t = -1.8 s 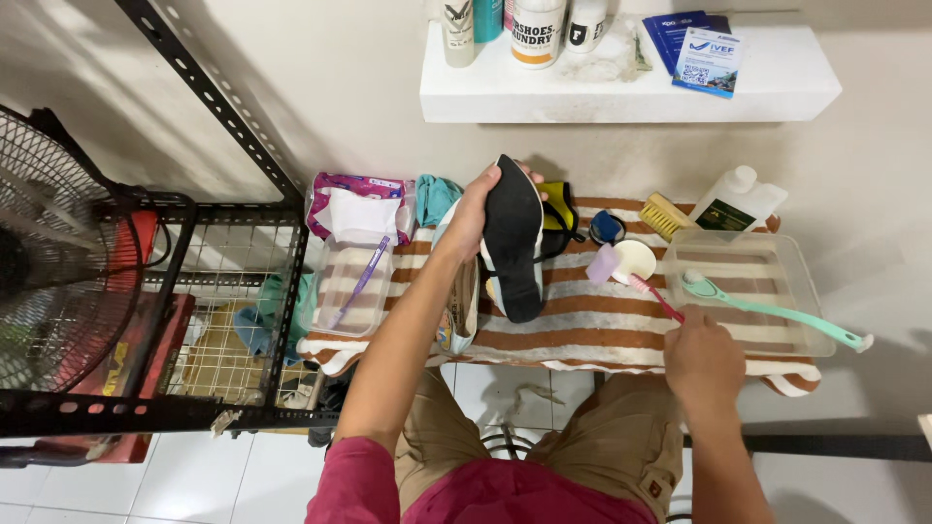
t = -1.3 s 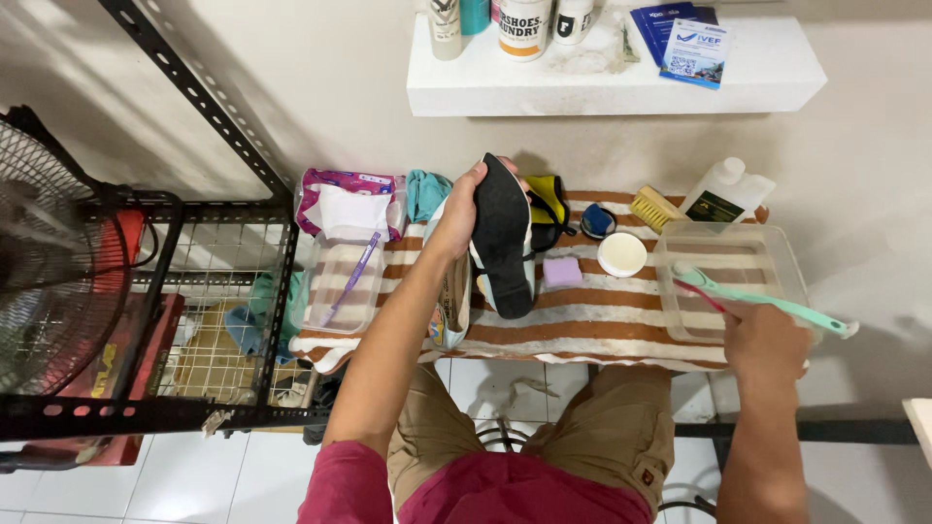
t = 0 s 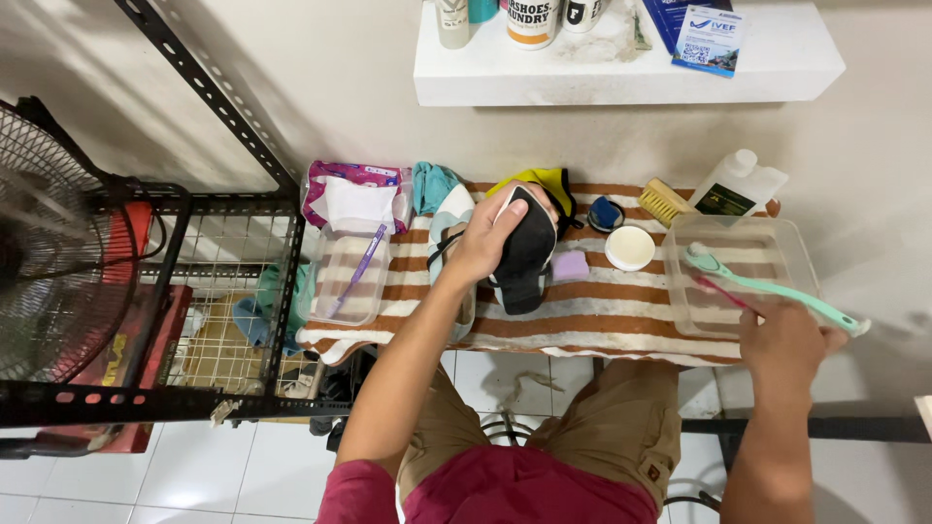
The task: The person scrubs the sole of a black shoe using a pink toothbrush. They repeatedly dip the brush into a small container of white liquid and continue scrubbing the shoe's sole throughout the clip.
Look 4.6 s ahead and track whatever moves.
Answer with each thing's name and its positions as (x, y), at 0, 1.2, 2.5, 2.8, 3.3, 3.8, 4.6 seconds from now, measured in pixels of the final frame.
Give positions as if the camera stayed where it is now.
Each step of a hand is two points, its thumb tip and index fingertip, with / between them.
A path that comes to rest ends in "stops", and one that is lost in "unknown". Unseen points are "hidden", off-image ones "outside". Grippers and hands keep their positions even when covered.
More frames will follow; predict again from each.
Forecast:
black-soled pointed shoe: (523, 250) (525, 236) (521, 230) (525, 232) (527, 230) (531, 231) (535, 231)
pink toothbrush: (728, 295) (732, 292) (725, 281) (721, 288) (811, 246) (754, 325) (719, 297)
left hand: (526, 208)/(548, 217) (523, 178)/(554, 199) (510, 164)/(548, 189) (514, 166)/(554, 191) (521, 164)/(559, 190) stops
right hand: (754, 320)/(757, 332) (763, 318)/(761, 310) (757, 309)/(751, 305) (756, 312)/(734, 332) (851, 283)/(855, 269) (826, 309)/(819, 300) (781, 321)/(764, 339)

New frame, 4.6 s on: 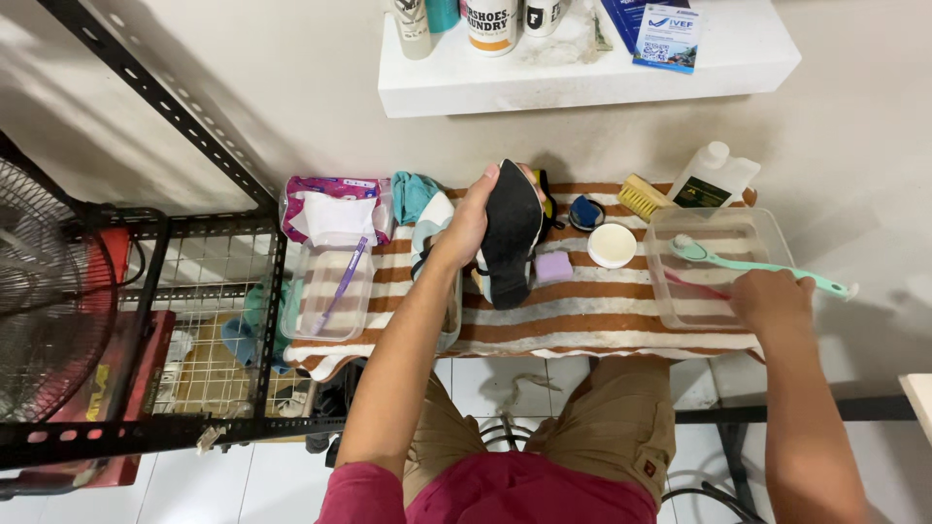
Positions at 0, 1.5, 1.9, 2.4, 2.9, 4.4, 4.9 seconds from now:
black-soled pointed shoe: (510, 234) (505, 236) (504, 236) (496, 233) (506, 240) (518, 255) (518, 255)
pink toothbrush: (700, 287) (737, 242) (747, 247) (744, 254) (744, 252) (544, 243) (555, 200)
left hand: (496, 171)/(535, 192) (492, 170)/(532, 195) (494, 171)/(533, 204) (480, 162)/(517, 184) (495, 165)/(531, 193) (520, 167)/(566, 193) (520, 168)/(562, 197)
right hand: (762, 307)/(747, 326) (786, 284)/(771, 266) (795, 282)/(788, 271) (784, 290)/(782, 282) (785, 298)/(775, 282) (572, 235)/(573, 236) (583, 201)/(589, 203)

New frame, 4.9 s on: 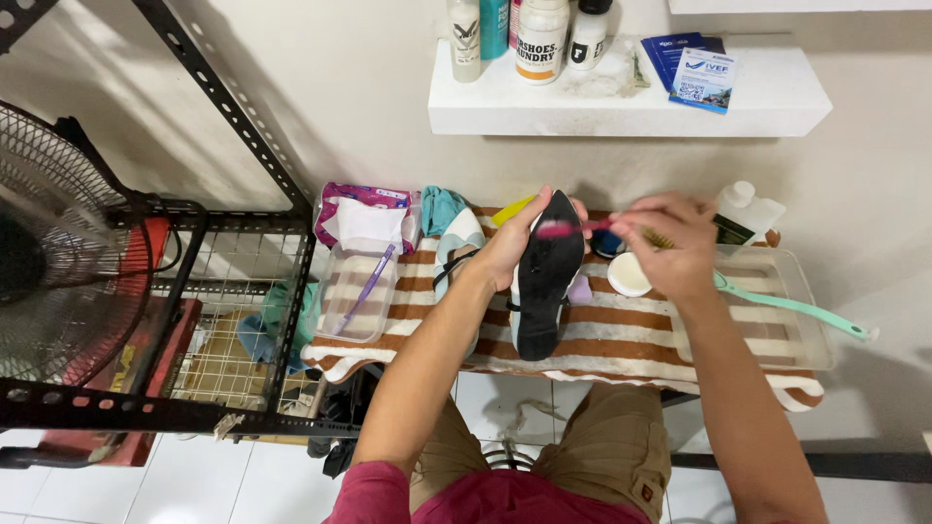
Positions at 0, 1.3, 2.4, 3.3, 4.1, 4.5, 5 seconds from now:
pink toothbrush: (585, 226) (597, 217) (595, 212) (568, 279) (594, 243) (611, 223) (602, 229)
left hand: (555, 193)/(593, 223) (561, 192)/(602, 218) (558, 196)/(601, 211) (553, 189)/(599, 201) (561, 193)/(601, 209) stops
right hand: (613, 229)/(619, 232) (628, 221)/(634, 218) (627, 220)/(632, 216) (588, 280)/(586, 280) (618, 240)/(618, 243) (642, 228)/(640, 226) (631, 234)/(632, 233)

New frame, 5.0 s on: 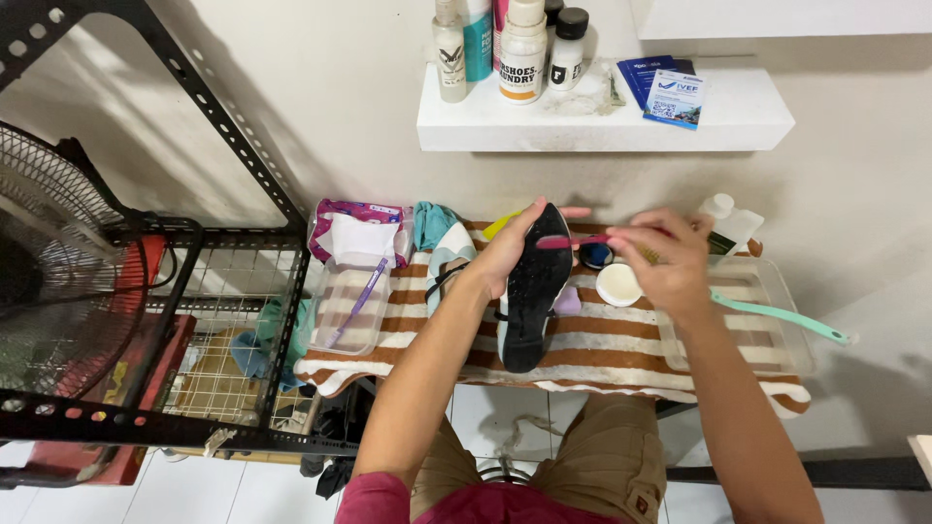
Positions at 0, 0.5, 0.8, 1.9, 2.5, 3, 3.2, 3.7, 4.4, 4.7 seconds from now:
black-soled pointed shoe: (534, 287) (534, 290) (533, 291) (519, 275) (523, 281) stops
pink toothbrush: (585, 240) (594, 221) (593, 223) (572, 271) (566, 263) (553, 275) (551, 291) (556, 290) (566, 272) (561, 274)
left hand: (549, 207)/(587, 220) (546, 206)/(583, 223) (545, 206)/(584, 220) (500, 189)/(546, 191) (520, 196)/(559, 204) (531, 195)/(569, 203) (529, 192)/(568, 201) (527, 191)/(567, 199) (517, 191)/(557, 194) (514, 191)/(554, 193)
right hand: (613, 244)/(613, 243) (624, 229)/(624, 228) (622, 236)/(626, 233) (589, 283)/(592, 277) (592, 265)/(589, 263) (581, 267)/(580, 269) (566, 289)/(569, 290) (578, 291)/(576, 293) (588, 275)/(587, 274) (582, 277)/(581, 275)

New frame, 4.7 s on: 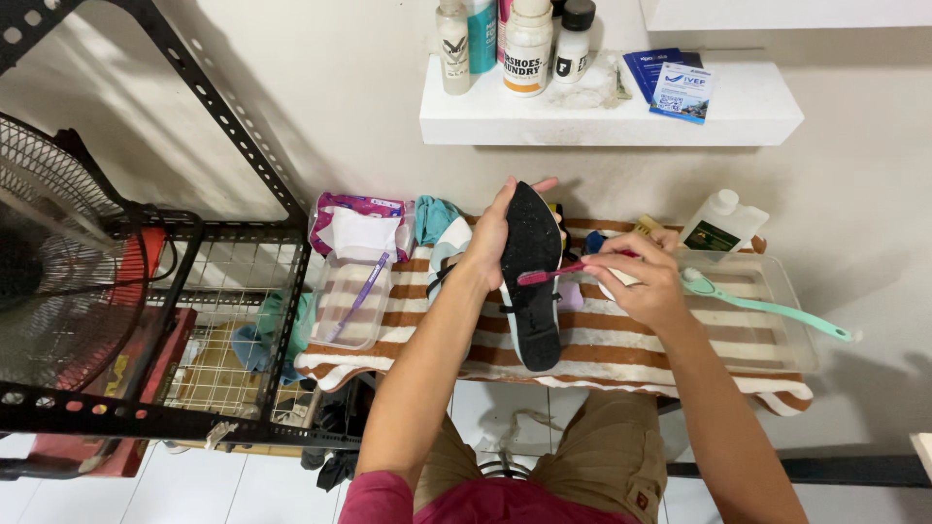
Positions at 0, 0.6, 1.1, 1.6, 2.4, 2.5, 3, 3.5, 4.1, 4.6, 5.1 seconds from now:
black-soled pointed shoe: (530, 275) (532, 274) (530, 276) (532, 275) (527, 271) (524, 273) (521, 277) (521, 264) (521, 256) (522, 266) (530, 274)
pink toothbrush: (565, 269) (583, 264) (584, 277) (569, 293) (571, 291) (567, 297) (572, 301) (556, 308) (555, 306) (569, 310) (560, 311)
left hand: (518, 185)/(559, 187) (523, 186)/(563, 192) (527, 186)/(566, 198) (533, 186)/(570, 199) (513, 184)/(553, 205) (514, 184)/(554, 205) (520, 186)/(559, 209) (502, 178)/(543, 199) (497, 175)/(537, 194) (502, 179)/(545, 199) (525, 184)/(564, 208)
right hand: (586, 273)/(585, 271) (604, 265)/(605, 266) (609, 281)/(608, 283) (589, 294)/(590, 298) (592, 293)/(590, 294) (588, 301)/(586, 301) (595, 301)/(593, 303) (574, 311)/(571, 309) (571, 310)/(573, 309) (589, 311)/(588, 312) (581, 310)/(578, 312)

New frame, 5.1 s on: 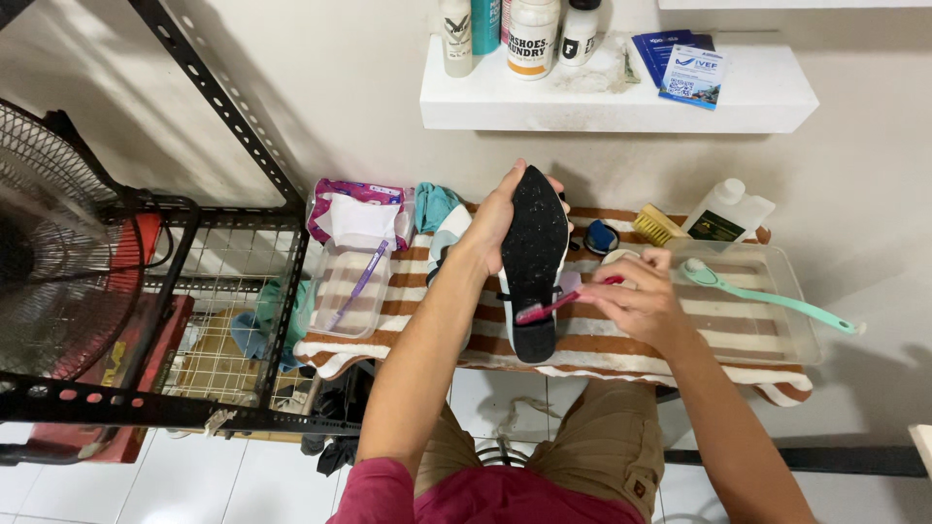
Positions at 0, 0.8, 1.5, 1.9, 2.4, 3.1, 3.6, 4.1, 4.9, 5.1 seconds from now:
pink toothbrush: (562, 301) (577, 277) (568, 291) (569, 286) (559, 305) (577, 277) (582, 249) (582, 237) (586, 266) (579, 287)
left hand: (528, 171)/(569, 196) (536, 174)/(574, 203) (538, 177)/(575, 205) (533, 176)/(571, 201) (534, 174)/(573, 201) (540, 174)/(578, 202) (536, 176)/(575, 204) (545, 183)/(581, 213) (538, 180)/(575, 209) (544, 180)/(581, 213)
right hand: (584, 301)/(581, 303) (606, 278)/(602, 278) (589, 290)/(589, 295) (597, 291)/(591, 290) (575, 307)/(578, 308) (599, 279)/(597, 281) (607, 254)/(608, 254) (606, 241)/(606, 243) (612, 268)/(609, 269) (597, 285)/(596, 288)

